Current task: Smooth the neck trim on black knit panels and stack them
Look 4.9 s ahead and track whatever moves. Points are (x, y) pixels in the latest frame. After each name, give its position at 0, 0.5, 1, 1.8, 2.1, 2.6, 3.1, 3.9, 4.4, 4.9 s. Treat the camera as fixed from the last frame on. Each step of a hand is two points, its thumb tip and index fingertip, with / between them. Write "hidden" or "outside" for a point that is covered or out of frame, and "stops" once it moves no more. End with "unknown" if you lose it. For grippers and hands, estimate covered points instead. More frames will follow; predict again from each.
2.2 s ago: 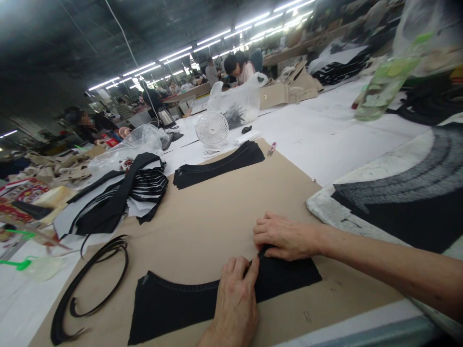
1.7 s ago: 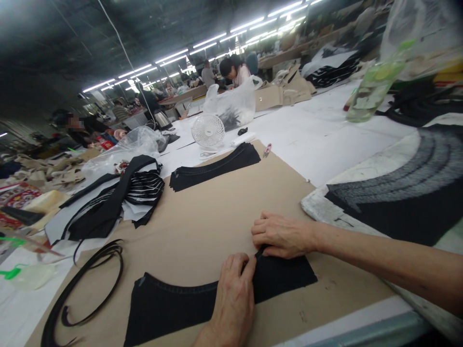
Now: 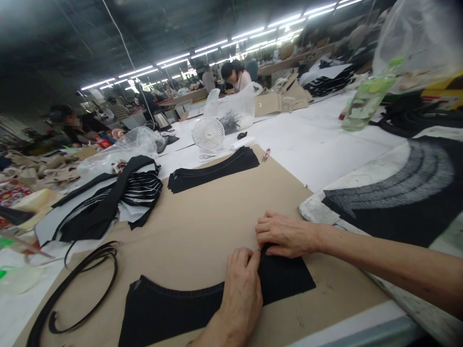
black knit panel with curved neckline: (208, 309) (210, 306) (214, 305) (219, 300) (219, 299) (218, 300) (218, 299) (219, 298) (219, 299) (215, 304)
left hand: (249, 270)/(262, 255) (253, 274)/(263, 257) (255, 270)/(270, 248) (261, 268)/(269, 247) (262, 266)/(270, 247) (267, 262)/(271, 246) (275, 265)/(274, 245) (280, 262)/(274, 242) (281, 264)/(273, 242) (258, 273)/(265, 253)
right hand: (268, 255)/(268, 250) (271, 251)/(270, 248) (273, 248)/(269, 245) (276, 242)/(276, 245) (277, 241)/(277, 244) (280, 242)/(276, 248) (286, 238)/(272, 239) (292, 238)/(276, 238) (298, 236)/(278, 232) (296, 244)/(276, 238)

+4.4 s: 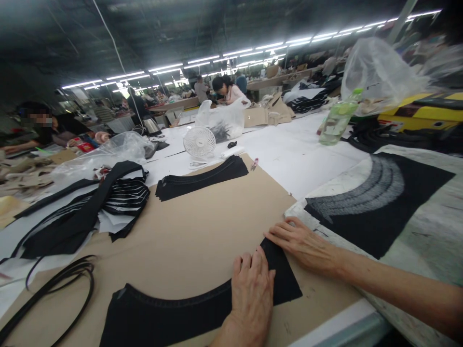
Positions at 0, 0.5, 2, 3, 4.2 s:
black knit panel with curved neckline: (208, 312) (203, 317) (193, 318) (204, 321) (199, 319)
left hand: (269, 270)/(262, 249) (247, 281)/(254, 260) (233, 304)/(237, 279) (123, 310)/(120, 288) (194, 338)/(190, 294)
right hand: (284, 242)/(266, 239) (282, 250)/(264, 245) (260, 286)/(240, 278) (256, 283)/(242, 263) (223, 332)/(204, 301)

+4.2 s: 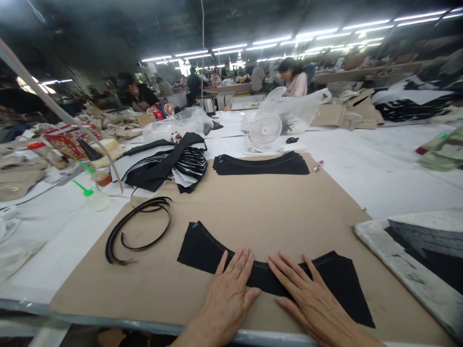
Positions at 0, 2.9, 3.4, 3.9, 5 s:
black knit panel with curved neckline: (263, 277) (262, 163) (262, 161) (261, 166) (261, 166)
black knit panel with gray-edged neckline: (445, 267) hidden hidden outside outside
left hand: (255, 288)/(255, 255) (231, 161)/(228, 161) (252, 170)/(252, 162) (264, 181)/(266, 173) (436, 262)/(457, 256)
right hand: (279, 297)/(268, 266) (296, 159)/(292, 162) (289, 158)/(288, 155) (438, 236)/(431, 230) outside

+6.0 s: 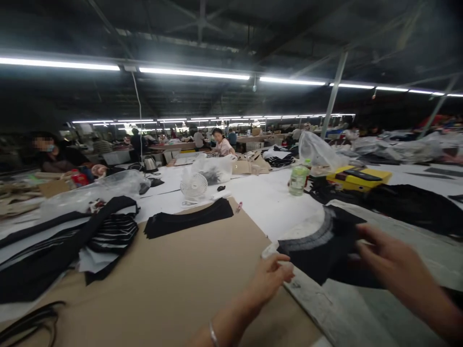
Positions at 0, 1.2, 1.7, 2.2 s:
black knit panel with gray-edged neckline: (354, 268) outside outside hidden
left hand: (289, 265)/(289, 261) outside outside outside
right hand: (331, 243)/(327, 241) outside/(177, 332) unknown

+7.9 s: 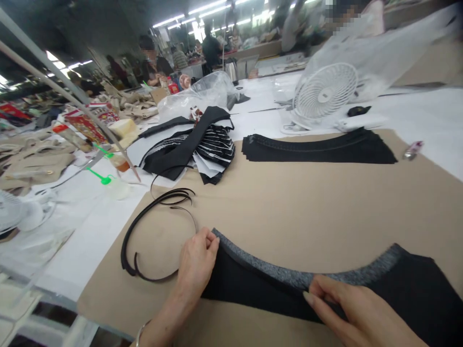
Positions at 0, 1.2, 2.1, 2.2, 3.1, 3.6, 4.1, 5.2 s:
black knit panel with gray-edged neckline: (307, 299) (302, 299) (301, 300) (301, 299) (303, 300) (305, 303) (307, 303) (315, 309)
thin black trim strip: (293, 290) (302, 286) (301, 286) (302, 285) (301, 286) (301, 287) (304, 287) (308, 291)
left hand: (215, 239)/(215, 247) (215, 266)/(238, 257) (210, 271)/(247, 263) (210, 272)/(247, 263) (264, 299)/(282, 280) (283, 311)/(302, 293) (281, 313)/(299, 293) (300, 314)/(309, 292)
right hand: (308, 292)/(322, 318) (318, 281)/(320, 300) (322, 284)/(323, 301) (321, 284)/(321, 300) (317, 282)/(316, 293) (320, 283)/(323, 297) (324, 284)/(328, 299) (325, 286)/(329, 294)

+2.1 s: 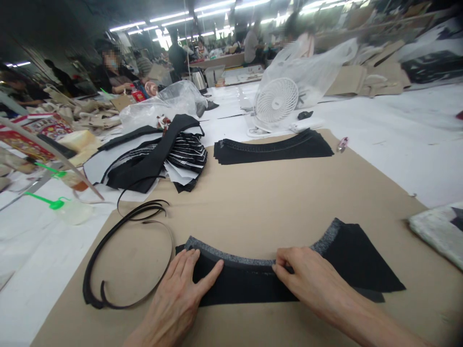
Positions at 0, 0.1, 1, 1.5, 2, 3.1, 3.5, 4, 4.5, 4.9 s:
black knit panel with gray-edged neckline: (270, 283) (270, 283) (271, 283) (273, 285) (275, 285) (280, 288) (290, 281) (282, 279) stops
thin black trim strip: (269, 271) (270, 270) (269, 271) (269, 272) (271, 272) (274, 274) (282, 272) stops
left hand: (187, 280)/(222, 262) (188, 281)/(222, 262) (238, 292)/(253, 270) (256, 298)/(270, 277) (255, 300)/(268, 278) (267, 296)/(275, 274) (284, 300)/(287, 275) (293, 302)/(291, 275) (292, 301)/(291, 274) (298, 293)/(297, 274)
right hand: (285, 265)/(287, 279) (284, 265)/(286, 278) (281, 264)/(282, 275) (283, 265)/(286, 276) (286, 265)/(290, 277) (287, 266)/(291, 272) (317, 260)/(325, 265) (322, 253)/(330, 263) (315, 252)/(324, 260) (318, 252)/(320, 253)

